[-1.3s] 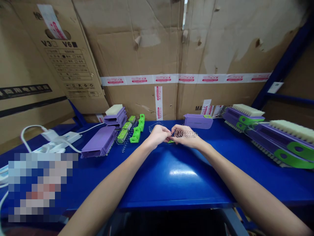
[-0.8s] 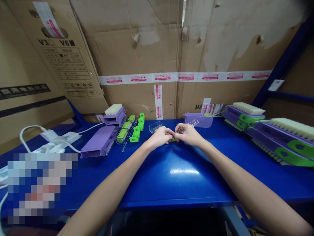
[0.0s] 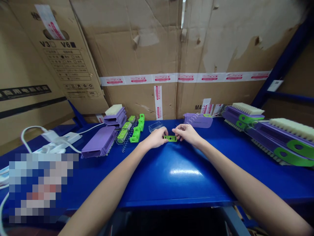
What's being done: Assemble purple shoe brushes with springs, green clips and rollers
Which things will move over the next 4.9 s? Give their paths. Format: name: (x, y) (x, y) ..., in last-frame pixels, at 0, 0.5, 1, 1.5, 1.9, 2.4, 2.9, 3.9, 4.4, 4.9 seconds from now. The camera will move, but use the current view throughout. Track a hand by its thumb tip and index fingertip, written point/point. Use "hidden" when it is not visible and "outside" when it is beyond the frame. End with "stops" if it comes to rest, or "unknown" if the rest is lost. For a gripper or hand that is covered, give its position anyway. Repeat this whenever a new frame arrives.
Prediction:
metal coil spring: (190, 122) (191, 121) (191, 121) (191, 121) (189, 125) (183, 131) (183, 129) (184, 125) (182, 130) (182, 131)
green plastic clip: (171, 138) (174, 134) (176, 134) (174, 133) (171, 130) (168, 128) (169, 128) (169, 128) (170, 137) (170, 138)
left hand: (168, 141)/(169, 137) (171, 129)/(170, 128) (176, 133)/(174, 127) (174, 132)/(172, 126) (174, 130)/(170, 124) (170, 130)/(169, 122) (169, 130)/(171, 121) (169, 130)/(170, 122) (173, 136)/(176, 131) (175, 141)/(176, 133)
right hand: (170, 131)/(176, 133) (170, 128)/(174, 131) (170, 126)/(176, 131) (170, 127)/(174, 129) (169, 130)/(171, 129) (170, 132)/(170, 128) (171, 132)/(170, 128) (169, 131)/(171, 129) (170, 137)/(170, 134) (168, 139)/(171, 136)

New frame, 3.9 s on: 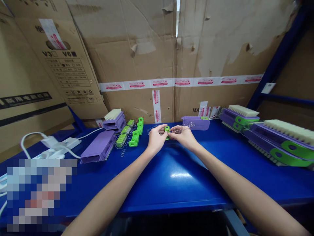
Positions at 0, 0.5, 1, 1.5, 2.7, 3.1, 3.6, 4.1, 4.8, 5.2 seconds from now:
metal coil spring: (182, 128) (180, 133) (180, 134) (180, 138) (167, 130) (175, 131) (175, 138) (173, 142) (177, 121) (175, 119)
green plastic clip: (167, 132) (168, 140) (168, 141) (167, 142) (168, 144) (168, 143) (168, 142) (168, 141) (169, 136) (166, 136)
left hand: (167, 133)/(168, 125) (171, 139)/(175, 134) (173, 144)/(175, 136) (170, 146)/(176, 137) (170, 147)/(173, 140) (167, 147)/(174, 138) (169, 146)/(175, 137) (169, 145)/(173, 135) (172, 137)/(171, 127) (165, 130)/(167, 131)
right hand: (168, 134)/(170, 132) (169, 140)/(168, 137) (167, 142)/(170, 139) (168, 142)/(170, 139) (167, 146)/(169, 139) (169, 146)/(167, 139) (168, 144)/(167, 138) (168, 143)/(165, 135) (168, 131)/(169, 134) (167, 132)/(166, 128)

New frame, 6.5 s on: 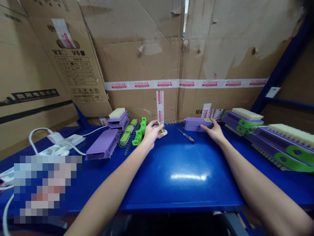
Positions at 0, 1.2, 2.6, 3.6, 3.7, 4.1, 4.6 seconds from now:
green plastic clip: (160, 125) (164, 124) (169, 124) (168, 126) (168, 126) (171, 122) hidden
purple shoe brush body: (199, 125) (205, 123) (186, 127) (184, 128) (183, 128) (185, 126) (186, 126)
left hand: (164, 125)/(160, 121) (170, 123)/(166, 116) (174, 128)/(170, 127) (174, 128)/(169, 128) (174, 128)/(170, 128) (172, 126)/(170, 127) (170, 129)/(172, 127)
right hand: (201, 125)/(207, 119) (213, 117)/(206, 116) (196, 117)/(196, 123) stops

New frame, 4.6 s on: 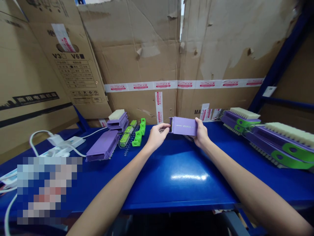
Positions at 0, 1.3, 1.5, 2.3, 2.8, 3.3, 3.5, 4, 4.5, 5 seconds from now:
cream sponge roller: (162, 134) (162, 134) (162, 134) (162, 135) (167, 127) (166, 127) (166, 127) (166, 125) (166, 129) (166, 129)
left hand: (169, 129)/(171, 127) (161, 138)/(160, 133) (160, 136)/(160, 133) (164, 135)/(164, 131) (169, 127)/(166, 121) (168, 126)/(165, 121) (169, 126)/(165, 121) (169, 128)/(166, 120) (171, 138)/(168, 122) (172, 138)/(168, 122)

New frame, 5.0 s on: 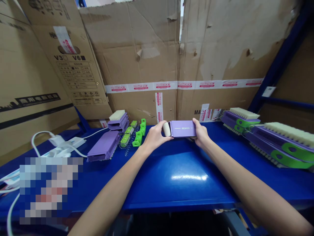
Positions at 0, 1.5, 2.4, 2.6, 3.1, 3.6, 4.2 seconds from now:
left hand: (172, 138)/(168, 122) (173, 139)/(170, 121) (164, 120)/(173, 131) (164, 122)/(172, 130) (162, 121)/(172, 127) (171, 126)/(172, 128) (168, 128)/(169, 130)
right hand: (193, 119)/(192, 124) (196, 118)/(198, 124) (200, 116)/(198, 121) (200, 116)/(197, 121) (201, 116)/(199, 122) (198, 116)/(198, 123) (192, 116)/(192, 125)

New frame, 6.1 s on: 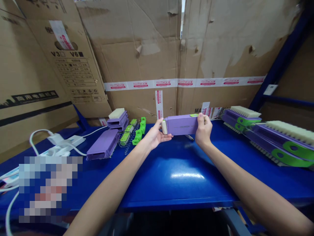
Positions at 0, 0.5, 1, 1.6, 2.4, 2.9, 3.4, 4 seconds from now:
purple shoe brush body: (183, 125) (186, 122) (191, 122) (189, 123) (188, 124) (185, 125) (182, 125) (179, 128)
cream sponge roller: (164, 127) (170, 120) (176, 118) (174, 119) (172, 122) (169, 123) (166, 125) (162, 127)
clear plastic cap: (155, 129) (155, 129) (155, 129) (162, 128) (163, 130) (163, 128) (161, 124) (163, 127)
left hand: (163, 118)/(171, 125) (146, 111)/(153, 123) (162, 132)/(159, 126) (160, 129)/(158, 124) (163, 131)/(161, 130) (164, 125)/(162, 123) (162, 123)/(160, 117) (174, 132)/(162, 118)
right hand: (202, 114)/(197, 118) (204, 112)/(200, 118) (206, 115)/(202, 120) (201, 117)/(199, 121) (200, 116)/(198, 121) unknown

